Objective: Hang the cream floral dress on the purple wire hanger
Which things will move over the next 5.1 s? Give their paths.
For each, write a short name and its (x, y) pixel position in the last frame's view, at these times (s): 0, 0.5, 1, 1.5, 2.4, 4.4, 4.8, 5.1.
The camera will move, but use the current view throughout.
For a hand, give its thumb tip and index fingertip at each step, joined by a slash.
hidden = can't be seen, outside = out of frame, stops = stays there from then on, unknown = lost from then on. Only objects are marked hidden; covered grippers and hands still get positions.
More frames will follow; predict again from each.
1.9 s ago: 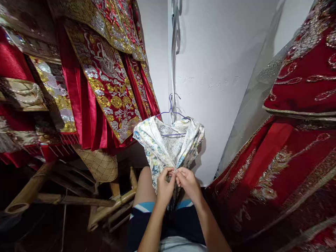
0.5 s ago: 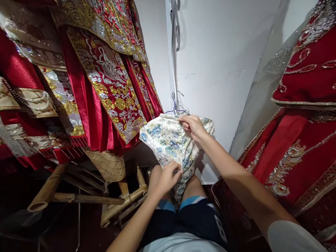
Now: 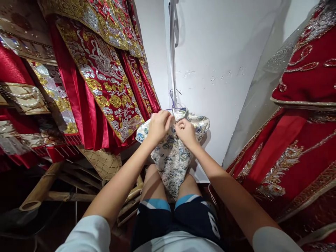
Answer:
cream floral dress: (173, 153) (178, 153) (188, 169) (184, 178) (176, 155) (136, 180) (171, 144) (173, 149)
purple wire hanger: (174, 109) (174, 109) (174, 109) (174, 109) (184, 114) (145, 116) (180, 102) (168, 112)
left hand: (171, 115)/(170, 118) (149, 140)/(153, 142) (186, 156)/(188, 162) (181, 161)/(172, 168) (153, 128)/(152, 131) (161, 104)/(170, 119) (145, 127)/(158, 125) (168, 154)/(163, 148)
right hand: (175, 127)/(178, 129) (178, 146)/(180, 150) (188, 150)/(186, 158) (185, 158)/(186, 160) (193, 132)/(190, 135) (171, 152)/(172, 118) (193, 126)/(199, 111) (190, 135)/(191, 117)

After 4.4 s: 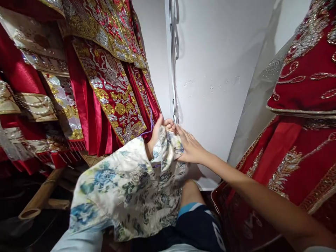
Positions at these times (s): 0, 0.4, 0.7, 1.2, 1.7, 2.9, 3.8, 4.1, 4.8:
cream floral dress: (139, 188) (172, 151) (175, 155) (172, 156) (171, 156) (172, 152) (176, 158) (177, 158) (179, 157)
purple wire hanger: (152, 125) (183, 112) (172, 121) stops
left hand: (164, 112)/(171, 126) (147, 133)/(159, 132) (170, 161)/(165, 154) (175, 172)/(170, 161) (178, 174)/(172, 161) (183, 176)/(182, 184) (181, 126)/(182, 129) (175, 121)/(177, 126) (152, 142)/(152, 142)
right hand: (173, 158)/(174, 125) (194, 133)/(199, 118) (191, 142)/(192, 124) (181, 165)/(184, 164) (188, 162)/(190, 160) (186, 136)/(190, 141) (188, 129)/(195, 137) (185, 137)/(186, 140) (187, 148)/(196, 152)

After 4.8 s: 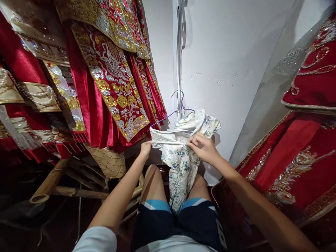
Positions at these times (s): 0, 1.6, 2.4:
cream floral dress: (182, 153) (183, 179) (179, 155)
purple wire hanger: (177, 115) (177, 115) (184, 119)
left hand: (155, 137)/(155, 137) (170, 163)/(158, 169) (152, 140)/(150, 141)
right hand: (190, 144)/(200, 149) (183, 157)/(182, 161) (202, 132)/(206, 137)

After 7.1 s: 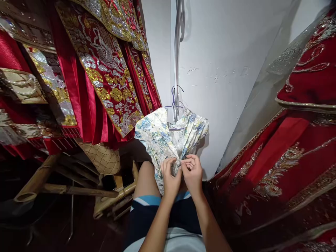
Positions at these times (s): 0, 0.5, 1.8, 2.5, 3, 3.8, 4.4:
cream floral dress: (170, 143) (171, 144) (172, 142) (175, 143) (175, 148) stops
left hand: (177, 166)/(176, 160) (178, 166)/(179, 166) (184, 177)/(184, 177) (184, 177)/(185, 178) (178, 127)/(179, 126) (177, 119)/(179, 123) (180, 125)/(176, 131)
right hand: (182, 161)/(186, 158) (180, 157)/(184, 153) (183, 107)/(185, 109) (181, 121)/(180, 120) (181, 120)/(181, 121) (186, 121)/(184, 120) (186, 123)/(188, 123)

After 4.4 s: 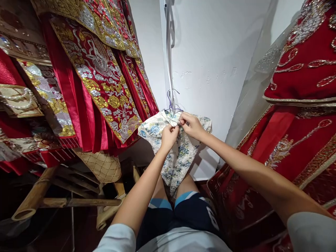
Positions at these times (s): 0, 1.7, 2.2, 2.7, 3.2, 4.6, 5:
cream floral dress: (175, 150) (172, 169) (173, 180) (183, 164) (184, 166) (175, 155) (178, 149)
purple wire hanger: (172, 109) (172, 109) (172, 109) (172, 109) (172, 109) (179, 111) (176, 107)
left hand: (178, 127)/(175, 132) (145, 131)/(148, 135) (165, 147)/(168, 151) (166, 131)/(168, 126) (170, 176)/(161, 173) (152, 121)/(155, 122) (145, 114)/(147, 115)
right hand: (184, 124)/(186, 125) (197, 156)/(200, 156) (167, 152)/(162, 156) (182, 127)/(174, 136) (198, 143)/(195, 144) (198, 133)/(192, 118) (204, 120)/(203, 123)

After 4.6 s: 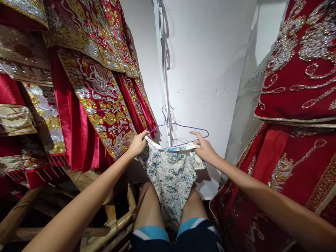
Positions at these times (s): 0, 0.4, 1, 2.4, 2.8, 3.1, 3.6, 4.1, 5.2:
cream floral dress: (171, 174) (174, 167) (169, 168) (166, 165) (171, 167) (163, 164) (163, 166) (165, 165) (168, 162)
purple wire hanger: (171, 131) (168, 126) (166, 126) (176, 123) (164, 130) stops
left hand: (148, 137)/(151, 138) (141, 129)/(144, 130) (142, 132)/(140, 134) (142, 149)/(157, 152) unknown
right hand: (195, 149)/(189, 133) (200, 136)/(200, 139) (196, 137)/(189, 141) (195, 143)/(196, 130) (194, 154)/(196, 144) (172, 182)/(175, 188) (177, 180)/(180, 188) (171, 188)/(173, 197) (172, 129)/(172, 133)

